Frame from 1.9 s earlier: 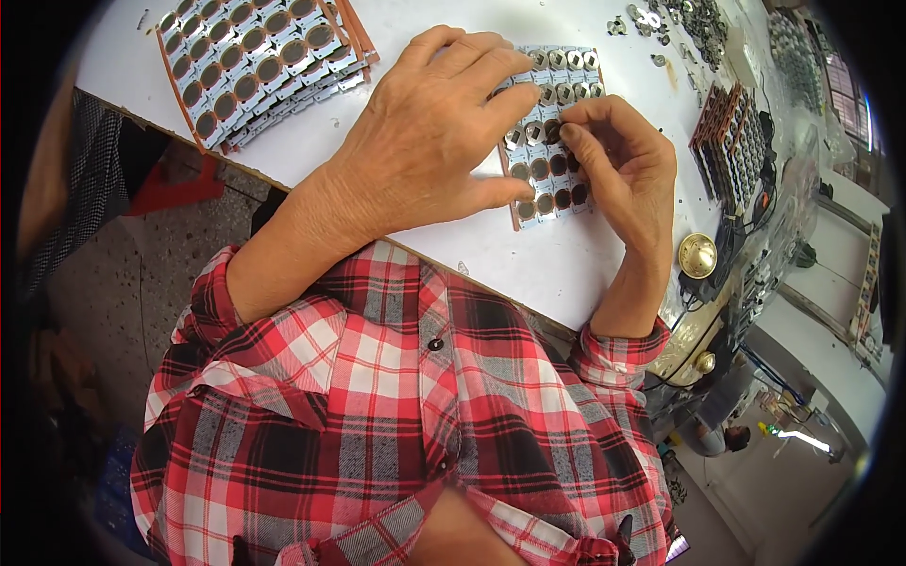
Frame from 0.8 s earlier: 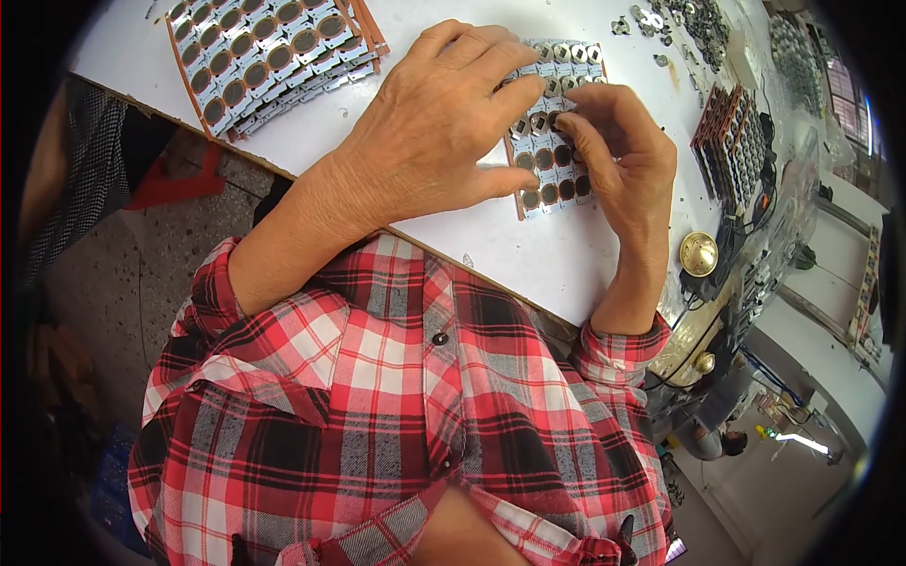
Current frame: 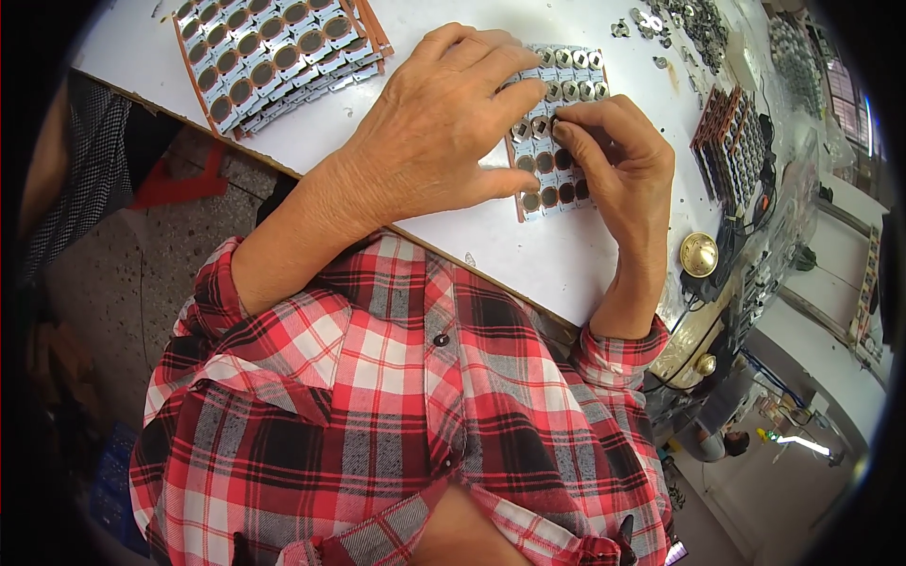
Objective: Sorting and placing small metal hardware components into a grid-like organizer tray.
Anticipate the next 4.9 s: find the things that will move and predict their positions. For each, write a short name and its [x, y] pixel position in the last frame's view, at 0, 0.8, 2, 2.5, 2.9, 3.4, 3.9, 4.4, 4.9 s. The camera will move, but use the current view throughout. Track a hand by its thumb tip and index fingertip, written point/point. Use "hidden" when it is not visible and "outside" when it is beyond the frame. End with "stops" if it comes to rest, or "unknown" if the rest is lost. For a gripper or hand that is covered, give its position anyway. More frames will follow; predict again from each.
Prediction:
small round metal cap: hidden hidden [586, 120] [580, 126] [575, 120] [568, 117] stops
right hand: [565, 127]/[562, 113] [560, 121]/[560, 111] [594, 117]/[583, 106] [585, 122]/[579, 108] [582, 122]/[580, 107] [607, 95]/[604, 76] [629, 49]/[633, 48] [661, 101]/[651, 114] [627, 123]/[626, 110]

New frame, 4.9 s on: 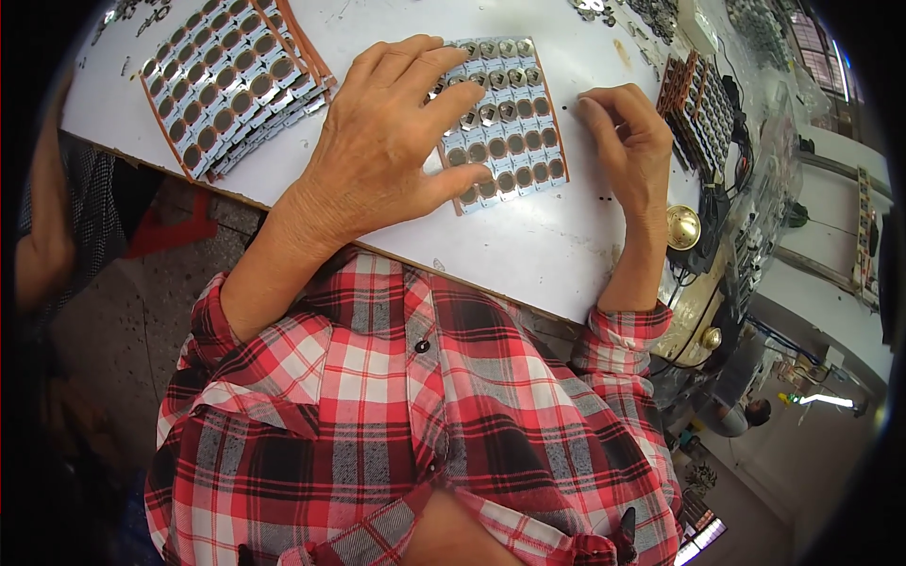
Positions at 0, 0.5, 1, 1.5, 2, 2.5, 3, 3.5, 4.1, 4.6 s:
small round metal cap: [579, 105] [527, 115] [520, 114] [508, 85] stops
small round metal cap: hidden hidden hidden [596, 107] [594, 108] [543, 113] [543, 110] [523, 79] stops
left hand: [456, 163]/[476, 91] [470, 178]/[503, 113] [467, 193]/[504, 115] [464, 194]/[504, 119] [461, 187]/[497, 115] [460, 194]/[502, 114] [465, 194]/[502, 110] [479, 170]/[478, 76] [472, 158]/[472, 74] [472, 168]/[468, 87]
right hand: [581, 109]/[578, 96] [542, 112]/[538, 95] [539, 116]/[534, 103] [620, 95]/[619, 80] [592, 109]/[595, 93] [551, 110]/[550, 101] [550, 117]/[547, 105] [583, 43]/[598, 28] [601, 78]/[602, 72] [531, 11]/outside

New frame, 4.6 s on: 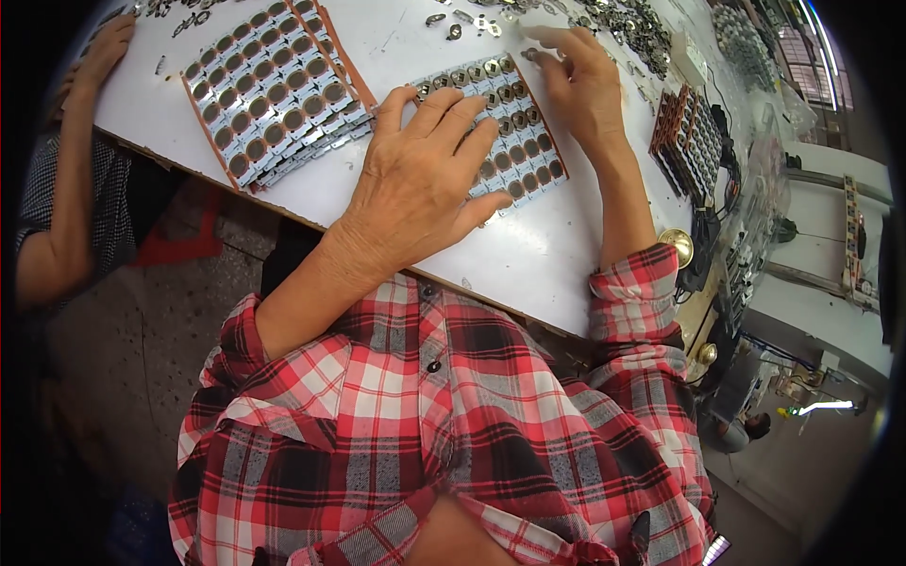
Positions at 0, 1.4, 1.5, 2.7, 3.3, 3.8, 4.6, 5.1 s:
small round metal cap: hidden hidden hidden [579, 120] [562, 132] [544, 146] [535, 163] [516, 176]
left hand: [492, 197]/[492, 123] [466, 135]/[483, 112] [466, 135]/[484, 111] [475, 161]/[490, 129] [477, 161]/[491, 129] [481, 135]/[493, 117] stops
right hand: [543, 52]/[537, 36] [509, 183]/[506, 172] [508, 184]/[506, 173] [586, 117]/[585, 109] [567, 132]/[562, 125] [553, 145]/[545, 124] [544, 164]/[536, 148] [524, 170]/[515, 156]

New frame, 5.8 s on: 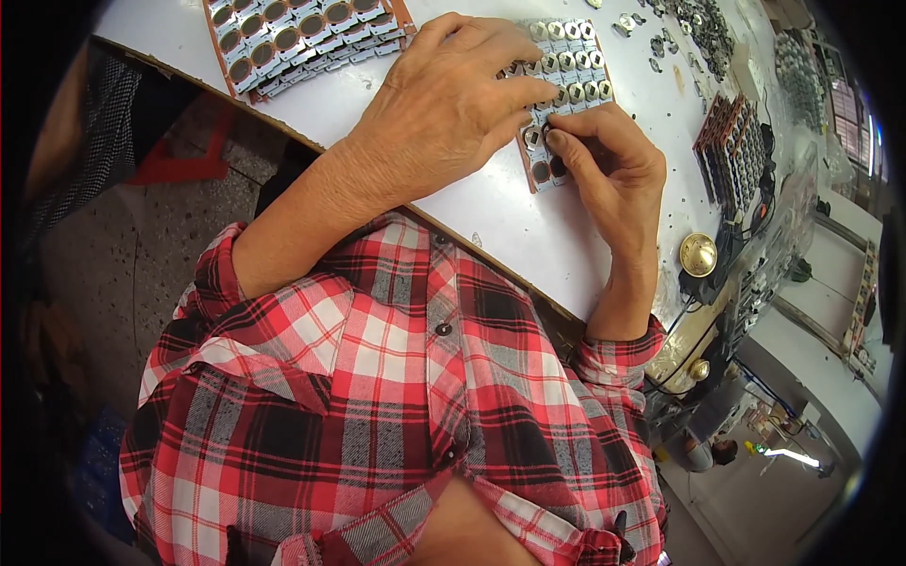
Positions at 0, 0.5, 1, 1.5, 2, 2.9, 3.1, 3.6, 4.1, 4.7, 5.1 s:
small round metal cap: hidden hidden [626, 51] [639, 104] [571, 126] [563, 122] [563, 128] [559, 123] stops
small round metal cap: hidden hidden hidden [613, 91] [613, 91] [613, 91] [613, 91] [613, 91] [613, 91] [639, 104] [587, 129]
left hand: [529, 102]/[551, 73] [494, 102]/[537, 81] [497, 104]/[537, 80] [494, 102]/[532, 77] [509, 134]/[549, 80] [524, 124]/[545, 71] [519, 149]/[541, 73] [505, 138]/[541, 82] [503, 139]/[537, 86] [499, 139]/[539, 84] [535, 120]/[554, 72]
right hand: [557, 136]/[553, 122] [631, 71]/[631, 48] [628, 51]/[629, 51] [633, 109]/[628, 93] [577, 126]/[574, 113] [569, 126]/[560, 109] [568, 128]/[562, 111] [563, 132]/[558, 120] [565, 134]/[563, 123] [635, 104]/[625, 96] [594, 129]/[583, 115]

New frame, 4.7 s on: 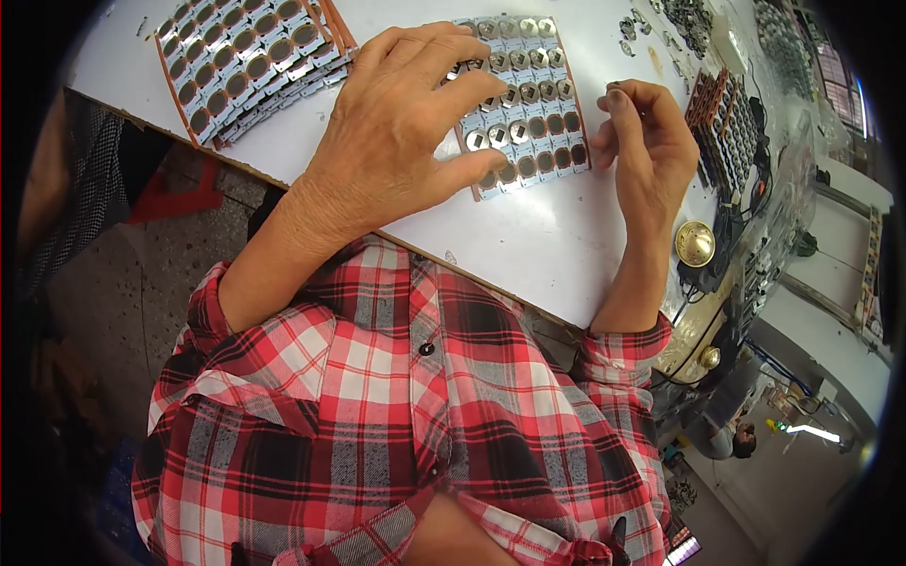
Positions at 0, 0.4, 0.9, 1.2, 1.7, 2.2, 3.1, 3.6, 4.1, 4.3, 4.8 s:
small round metal cap: [610, 93] [553, 128] [544, 122] [535, 125] stops
small round metal cap: hidden hidden hidden hidden hidden [619, 68] [557, 124] [558, 126] [554, 121] [554, 128] [544, 135]
left hand: [468, 149]/[499, 87] [500, 125]/[509, 74] [494, 152]/[497, 78] [497, 159]/[496, 78] [483, 160]/[505, 86] [476, 161]/[498, 89] [473, 153]/[504, 83] [504, 118]/[504, 76] [515, 136]/[520, 67] [479, 156]/[501, 83] [479, 161]/[477, 97]
right hand: [608, 93]/[597, 86] [565, 125]/[552, 113] [552, 125]/[544, 117] [549, 127]/[547, 110] [544, 135]/[542, 122] [621, 80]/[624, 59] [565, 125]/[560, 111] [568, 126]/[565, 112] [566, 126]/[558, 111] [563, 133]/[555, 118] [606, 53]/[632, 20]

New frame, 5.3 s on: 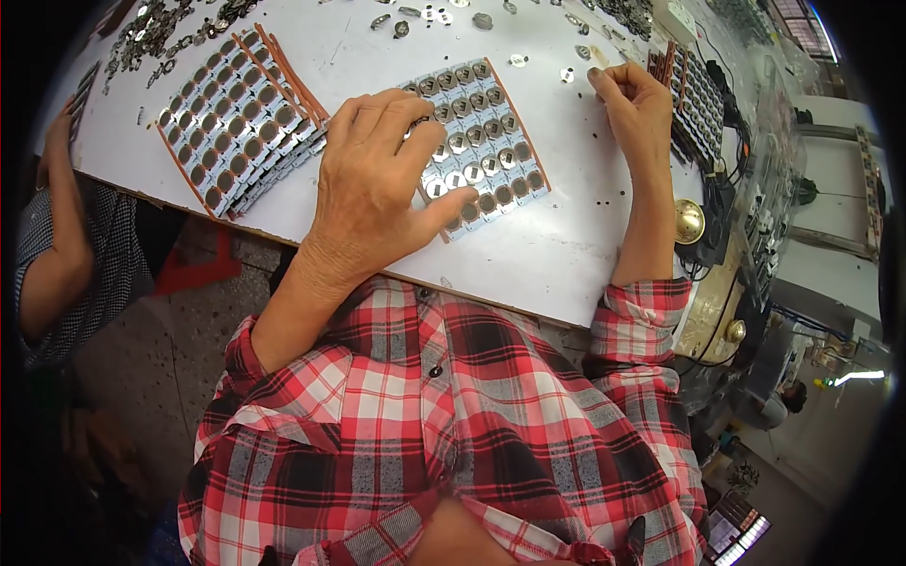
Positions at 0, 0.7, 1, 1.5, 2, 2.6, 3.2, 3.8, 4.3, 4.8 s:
blue grid tray with orange edges, partly filled with metal caps: [467, 143] [467, 143] [467, 143] [464, 140] [465, 140] [465, 140] [464, 142] [455, 136] [441, 123] [439, 119]
small round metal cap: [507, 157] [507, 157] [507, 157] [508, 156] [509, 155] [509, 155] [510, 158] [504, 151] [491, 128] [488, 123]
small round metal cap: hidden [545, 118] [545, 118] [542, 145] [528, 148] [524, 150] [527, 153] [518, 144] [504, 120] [501, 117]
small round metal cap: hidden hidden hidden hidden hidden hidden hidden hidden [546, 75] [560, 130]
left hand: [453, 190]/[440, 135] [454, 189]/[441, 134] [448, 185]/[441, 133] [463, 210]/[487, 137] [470, 227]/[501, 162] [468, 225]/[498, 161] [472, 225]/[497, 162] [472, 214]/[492, 153] [470, 193]/[480, 134] [481, 132]/[481, 92]
right hand: [589, 74]/[594, 84] [584, 97]/[573, 80] [564, 112]/[557, 105] [545, 147]/[532, 135] [540, 148]/[525, 136] [533, 145]/[528, 111] [535, 149]/[531, 117] [546, 122]/[540, 102] [553, 74]/[550, 63] [567, 129]/[573, 127]

